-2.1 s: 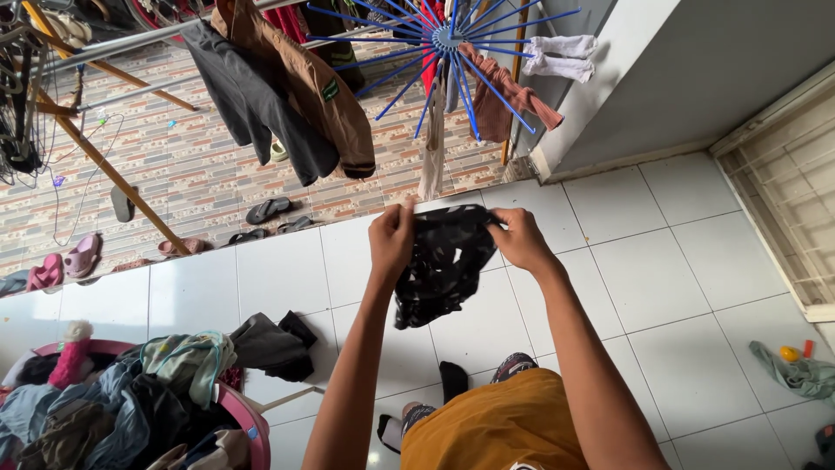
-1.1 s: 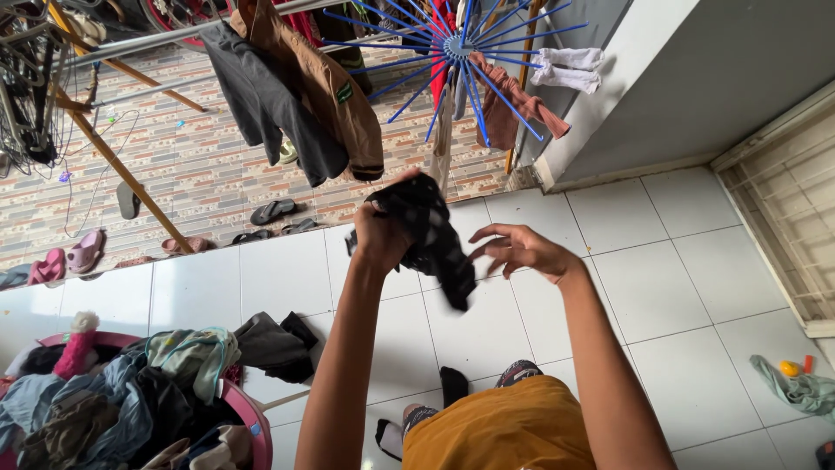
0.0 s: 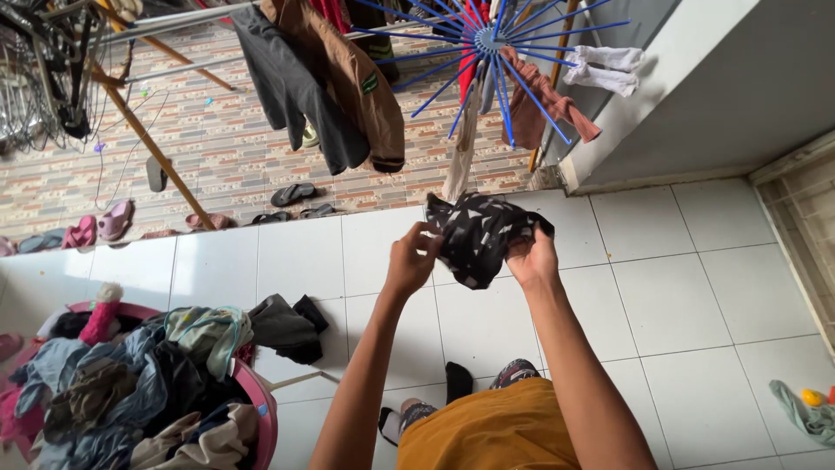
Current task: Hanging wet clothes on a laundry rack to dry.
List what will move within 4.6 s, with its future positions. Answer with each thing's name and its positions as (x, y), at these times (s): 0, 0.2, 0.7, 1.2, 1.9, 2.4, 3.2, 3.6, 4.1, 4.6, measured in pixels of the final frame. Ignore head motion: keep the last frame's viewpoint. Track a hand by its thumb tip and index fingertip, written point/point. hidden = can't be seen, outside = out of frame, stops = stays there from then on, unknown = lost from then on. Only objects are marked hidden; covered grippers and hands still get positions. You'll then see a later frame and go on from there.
black garment with white pattern: (478, 235) (466, 246) (367, 257) (306, 250) (230, 240) (220, 219) (214, 169) (158, 159) (152, 164) (140, 166)
left hand: (443, 246)/(439, 233) (422, 231)/(424, 225) (342, 213)/(340, 207) (293, 246)/(287, 244) (202, 272)/(202, 268) (182, 193)/(185, 198) (121, 166)/(124, 180) (123, 156)/(128, 175) (125, 167)/(132, 189) (120, 173)/(142, 190)
right hand: (537, 218)/(525, 214) (519, 224)/(509, 221) (378, 253)/(382, 257) (292, 222)/(292, 205) (258, 177)/(232, 142) (222, 198)/(210, 182) (185, 157)/(190, 142) (146, 143)/(147, 136) (128, 155)/(136, 146) (124, 169)/(119, 124)

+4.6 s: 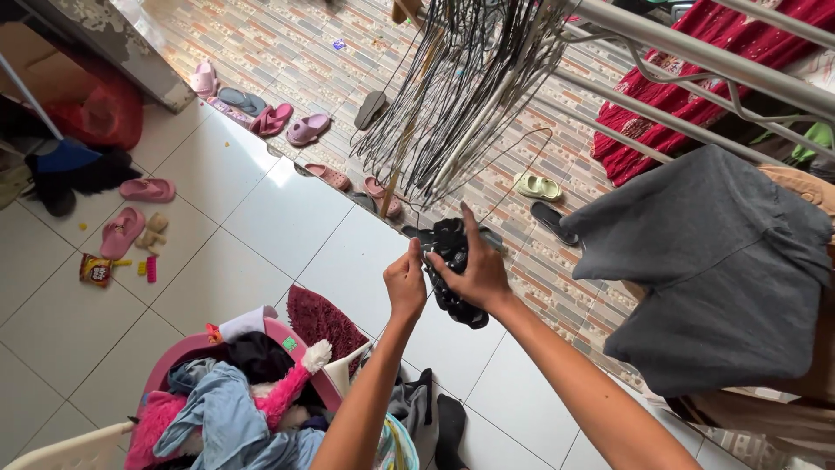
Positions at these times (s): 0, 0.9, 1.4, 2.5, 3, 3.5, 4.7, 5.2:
black garment with white pattern: (454, 274) (480, 347) outside outside outside outside outside outside
thin wire hanger: (480, 196) (451, 283) (475, 391) outside outside outside outside outside
left hand: (415, 242)/(419, 266) (413, 321)/(404, 350) (500, 446)/(474, 428) outside outside outside outside outside
right hand: (431, 259)/(467, 201) (485, 326)/(491, 277) (571, 456)/(554, 407) outside outside outside outside outside

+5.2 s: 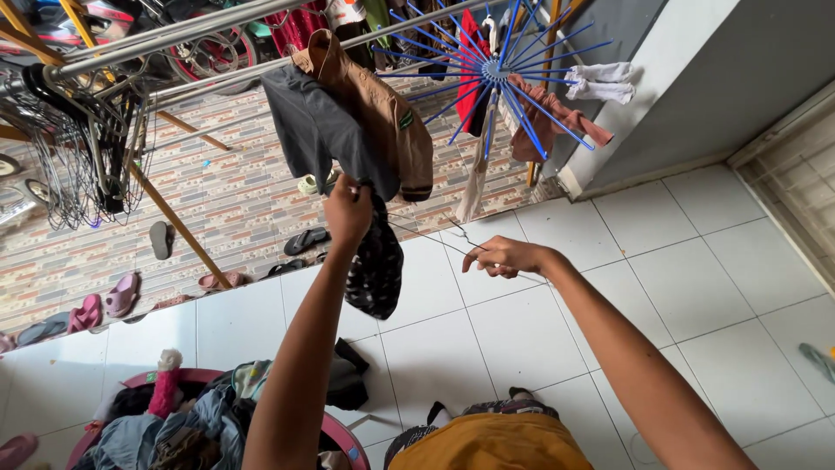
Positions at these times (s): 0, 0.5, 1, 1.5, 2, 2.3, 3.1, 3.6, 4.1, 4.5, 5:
black garment with white pattern: (374, 264) (436, 222) (429, 236) (385, 253) (368, 254) (361, 274) (388, 270) (413, 259) (484, 244) (473, 267) (472, 247)
thin wire hanger: (454, 245) (483, 246) (456, 214) (370, 214) (362, 212) (364, 215) (394, 213) (425, 203) (480, 201) (472, 212) (462, 210)
left hand: (364, 187)/(354, 187) (436, 211)/(415, 191) (435, 169)/(419, 181) (360, 204)/(347, 210) (373, 206)/(351, 213) (379, 212)/(362, 212) (349, 217)/(329, 224) (316, 217)/(311, 248) (433, 223)/(418, 229) (392, 205)/(392, 227) (405, 232)/(401, 230)
right hand: (481, 266)/(466, 275) (449, 217)/(449, 235) (476, 183)/(445, 216) (462, 200)/(490, 213) (400, 222)/(385, 201) (368, 234)/(370, 189) (442, 166)/(465, 188) (504, 140)/(516, 161) (524, 135)/(532, 150) (526, 149)/(528, 177) (486, 146)/(507, 171)

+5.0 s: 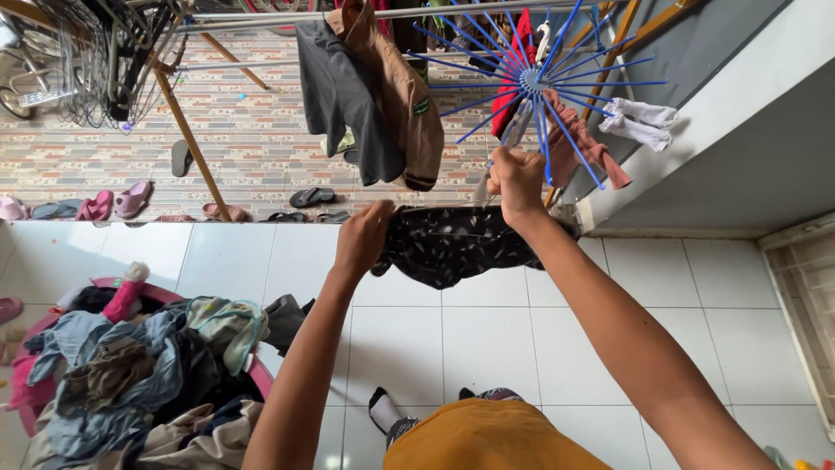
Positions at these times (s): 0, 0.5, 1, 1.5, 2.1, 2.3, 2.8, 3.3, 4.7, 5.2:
black garment with white pattern: (454, 244) (416, 257) (348, 239) (346, 182) (351, 151) (352, 141) (345, 143) (315, 134) stops
thin wire hanger: (457, 206) (396, 213) (319, 166) (327, 97) (316, 60) (318, 50) (297, 52) hidden hidden hidden
left hand: (394, 212)/(392, 209) (352, 212)/(343, 221) (294, 155)/(288, 176) (292, 85)/(284, 92) (297, 51)/(293, 41) (294, 36)/(291, 26) (277, 60)/(268, 38) (222, 125)/(203, 110) outside (130, 413)/(98, 417)
right hand: (497, 150)/(511, 180) (418, 153)/(437, 185) (325, 129)/(335, 129) (346, 107)/(353, 117) (331, 67)/(343, 87) (330, 58)/(340, 76) (318, 67)/(328, 76) (276, 119)/(270, 94) (232, 373)/(202, 356) (170, 353)/(137, 342)

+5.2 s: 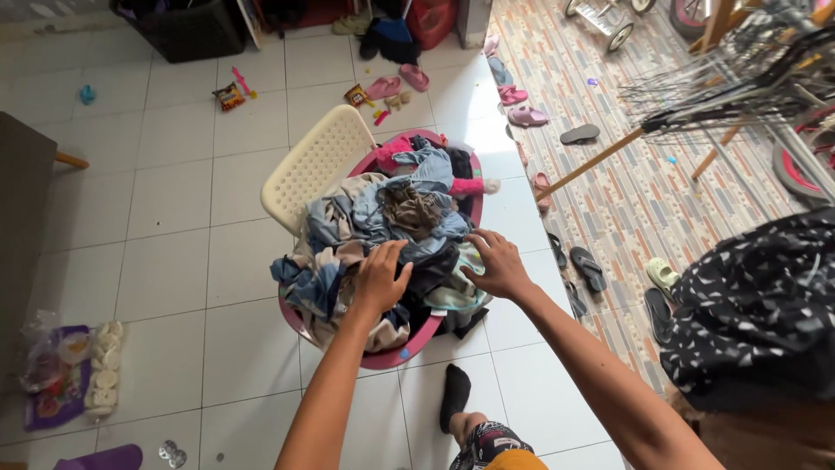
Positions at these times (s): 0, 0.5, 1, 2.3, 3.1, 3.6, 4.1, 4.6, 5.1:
light blue garment: (424, 185) (424, 185) (424, 185) (428, 175) (434, 179) (421, 158) (419, 160) (469, 206) (553, 315)
plain dark garment: (433, 268) (433, 268) (441, 262) (356, 189) stops
left hand: (409, 263)/(403, 239) (418, 240)/(413, 217) (427, 257)/(416, 212) (373, 207)/(354, 196) (414, 198)/(408, 188) (385, 169)/(381, 142) (391, 121)/(415, 117) (402, 130)/(456, 130) (510, 213)/(560, 236)
right hand: (462, 269)/(467, 238) (459, 241)/(464, 215) (446, 260)/(460, 241) (431, 198)/(446, 177) (458, 190)/(458, 199) (463, 118)/(436, 100) (430, 169)/(472, 127) (546, 232)/(518, 210) (669, 361)/(636, 330)

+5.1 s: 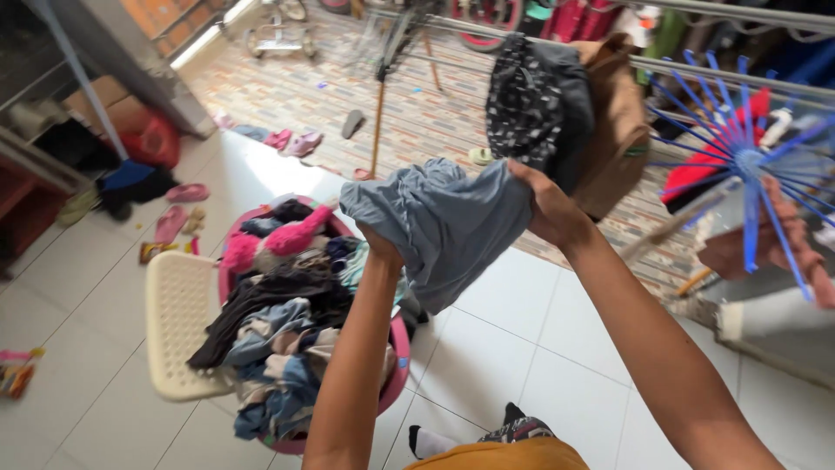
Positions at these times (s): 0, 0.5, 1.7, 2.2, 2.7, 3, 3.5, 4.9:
light blue garment: (444, 222) (504, 224) (597, 206) (578, 218) (556, 231) (547, 226) (561, 229) (584, 219)
left hand: (352, 196)/(393, 176) (445, 183)/(490, 169) (517, 150)/(520, 141) (535, 181)/(514, 183) (570, 182)/(564, 157) (524, 191)/(520, 195) (583, 166)/(575, 182) (606, 156)/(573, 152)
right hand: (511, 169)/(483, 175) (559, 218)/(561, 183) (674, 167)/(688, 161) (667, 154)/(683, 146) (609, 198)/(618, 203) (619, 162)/(596, 165) (601, 204)/(593, 202) (642, 158)/(629, 181)

